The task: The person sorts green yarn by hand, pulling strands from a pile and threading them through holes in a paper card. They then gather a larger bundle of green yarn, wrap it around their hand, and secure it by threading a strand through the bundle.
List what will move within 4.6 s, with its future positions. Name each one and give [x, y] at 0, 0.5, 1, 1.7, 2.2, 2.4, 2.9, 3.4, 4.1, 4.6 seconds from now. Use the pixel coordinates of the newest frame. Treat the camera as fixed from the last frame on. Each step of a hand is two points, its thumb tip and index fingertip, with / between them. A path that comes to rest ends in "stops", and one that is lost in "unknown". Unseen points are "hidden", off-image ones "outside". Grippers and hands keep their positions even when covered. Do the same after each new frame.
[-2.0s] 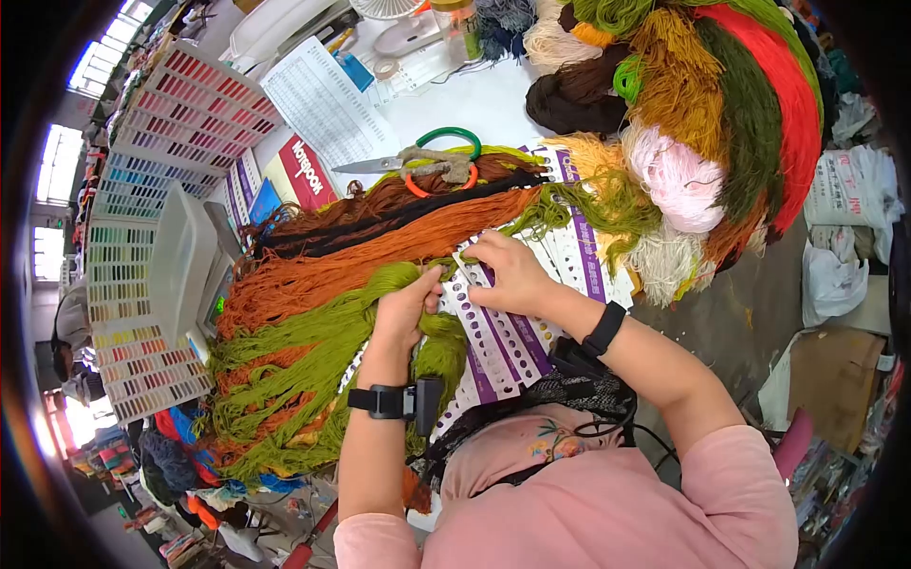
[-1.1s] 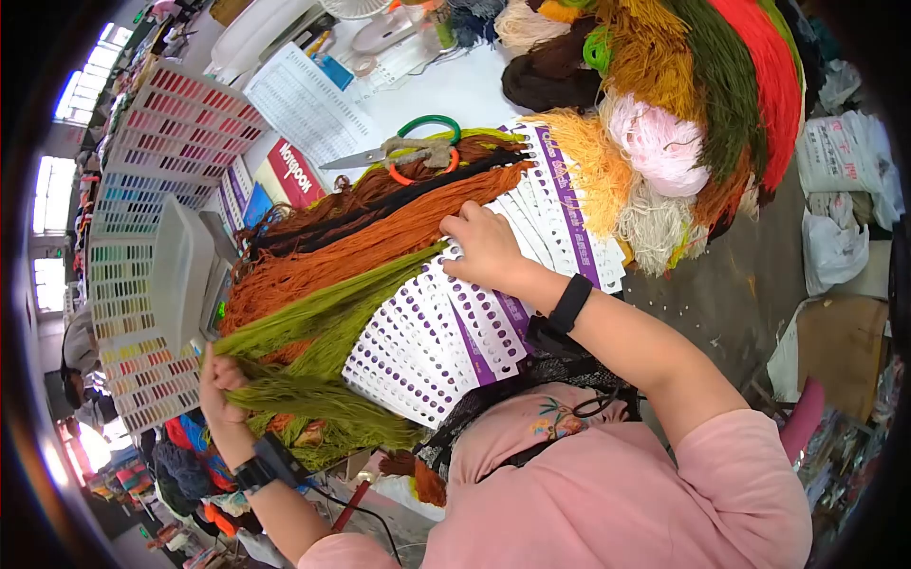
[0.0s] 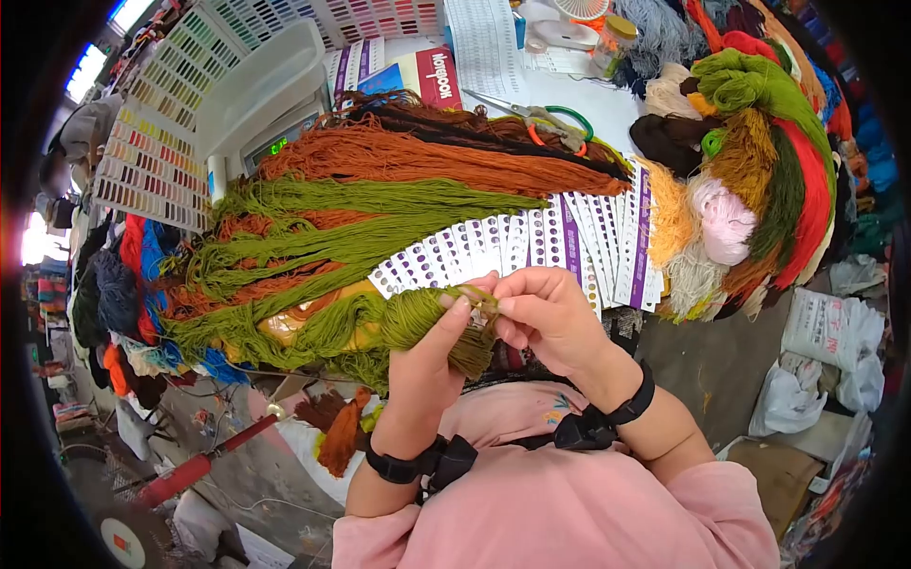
thin bunch of green yarn strands: hidden hidden hidden hidden hidden hidden [484, 275] [477, 292] [478, 284] [479, 296]
left hand: [460, 302]/[479, 283] [437, 301]/[462, 287] [430, 296]/[465, 281] [420, 299]/[462, 272] [404, 304]/[461, 277] [406, 308]/[463, 281] [400, 304]/[449, 283] [411, 311]/[449, 279] [411, 306]/[440, 298] [415, 304]/[443, 293]
right hand: [503, 302]/[493, 308] [488, 304]/[473, 307] [468, 308]/[461, 310] [455, 306]/[444, 307] [472, 312]/[457, 314] [460, 325]/[454, 327] [482, 300]/[480, 305] [459, 318]/[444, 310] [474, 304]/[454, 299] [458, 319]/[449, 318]

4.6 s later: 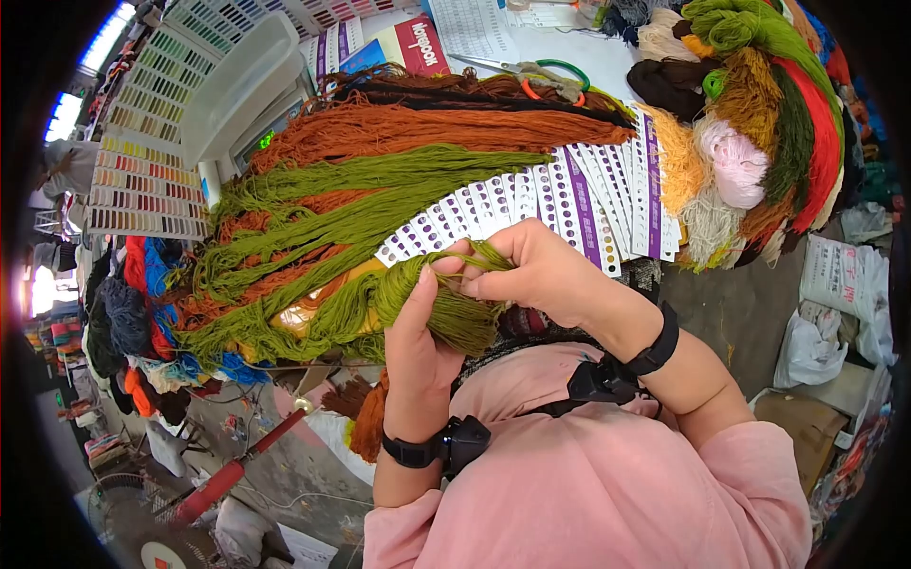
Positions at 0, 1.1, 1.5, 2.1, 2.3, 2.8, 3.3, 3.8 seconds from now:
large green yarn bundle: [416, 296] [317, 366] [391, 250] [537, 167] [537, 160] [530, 157] [535, 155] [313, 240]
thin bunch of green yarn strands: [488, 256] [608, 187] [745, 120] [671, 134] [668, 136] [658, 136] [656, 140] [390, 151]
white and purple punched paper card: hidden [558, 230] [558, 230] [573, 217] [580, 219] [574, 218] [583, 217] [572, 224]
left hand: [421, 273]/[449, 257] [217, 402]/[218, 400] [354, 179]/[368, 167] [565, 162]/[567, 171] [570, 155]/[572, 159] [552, 141]/[552, 149] [565, 152]/[558, 156] [224, 132]/[233, 133]
right hand: [468, 284]/[459, 283] [812, 113]/[813, 116] [677, 103]/[672, 105] [591, 167]/[596, 146] [584, 183]/[585, 150] [586, 173]/[586, 152] [586, 161]/[587, 144] [569, 170]/[577, 149]

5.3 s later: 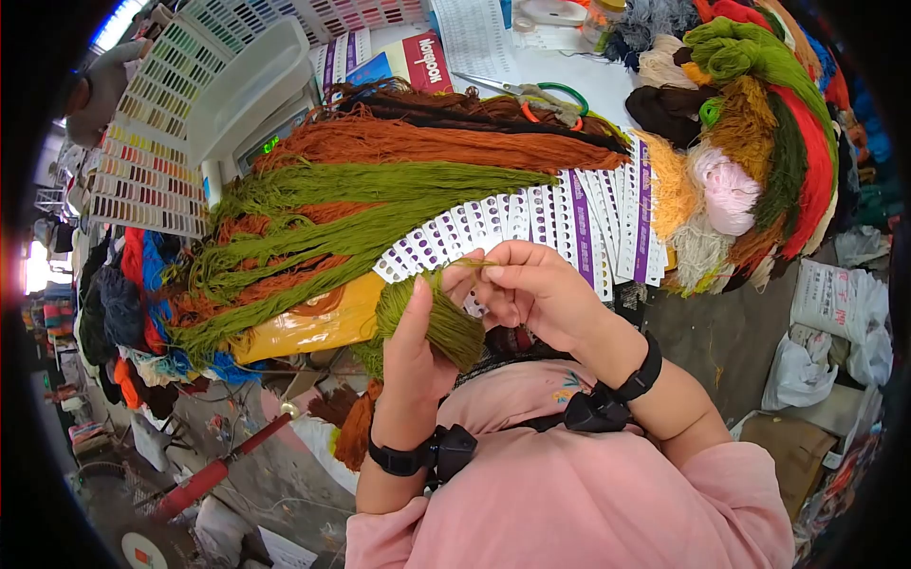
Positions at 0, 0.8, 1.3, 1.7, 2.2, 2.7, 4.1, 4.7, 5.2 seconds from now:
thin bunch of green yarn strands: hidden [481, 276] [477, 281] [485, 273] [491, 294] [493, 296] [488, 271] [485, 282] [488, 270]
left hand: [411, 279]/[469, 258] [416, 286]/[473, 266] [431, 297]/[459, 278] [421, 295]/[451, 287] [432, 288]/[460, 281] [433, 285]/[465, 283] [422, 295]/[464, 288] [441, 296]/[464, 271] [424, 296]/[455, 282]
right hand: [491, 269]/[479, 277] [470, 309]/[463, 314] [482, 297]/[466, 297] [491, 288]/[480, 290] [478, 321]/[475, 323] [479, 321]/[477, 324] [499, 284]/[485, 288] [470, 307]/[474, 311] [497, 286]/[477, 282]

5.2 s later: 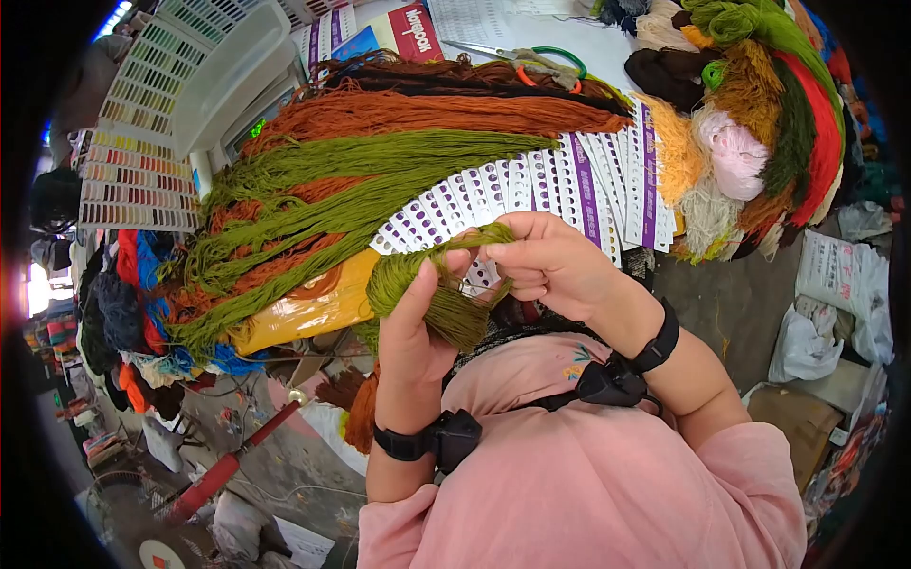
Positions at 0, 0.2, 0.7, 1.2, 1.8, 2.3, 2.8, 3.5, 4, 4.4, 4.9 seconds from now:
large green yarn bundle: [420, 289] [431, 292] [433, 289] [420, 284] [407, 280] [329, 329] [285, 335] [540, 147] [546, 141] [537, 143] [556, 151]
thin bunch of green yarn strands: [491, 235] [490, 250] [493, 245] [488, 241] [506, 273] [618, 186] [770, 112] [664, 105] [655, 111] [656, 118] [661, 120]
white and purple punched paper card: hidden hidden hidden hidden hidden [569, 211] [569, 211] [596, 205] [588, 211] [585, 211] [597, 217]
left hand: [422, 267]/[455, 251] [418, 262]/[464, 241] [428, 266]/[461, 244] [444, 268]/[453, 246] [441, 267]/[469, 261] [230, 349]/[231, 351] [210, 284]/[219, 269] [579, 154]/[578, 164] [581, 141]/[583, 149] [561, 128]/[563, 132] [592, 163]/[589, 157]
right hand: [501, 253]/[480, 249] [478, 271]/[465, 267] [482, 270]/[470, 271] [488, 263]/[471, 261] [521, 290]/[524, 291] [761, 109]/[762, 128] [830, 81]/[823, 78] [608, 143]/[608, 134] [600, 162]/[599, 138] [600, 160]/[603, 137] [621, 141]/[609, 125]

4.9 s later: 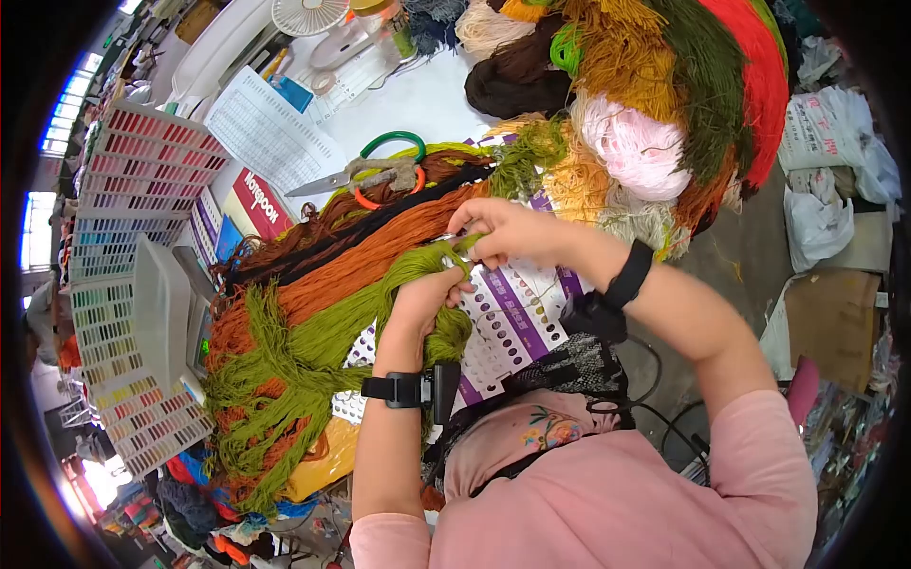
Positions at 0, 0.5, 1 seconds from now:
large green yarn bundle: [424, 277] [420, 287] [416, 295]
thin bunch of green yarn strands: [520, 168] [472, 126] [509, 116]
left hand: [465, 270]/[464, 254] [440, 268]/[457, 263] [442, 288]/[448, 248]
right hand: [471, 249]/[453, 231] [500, 17]/[482, 10] [465, 242]/[456, 232]

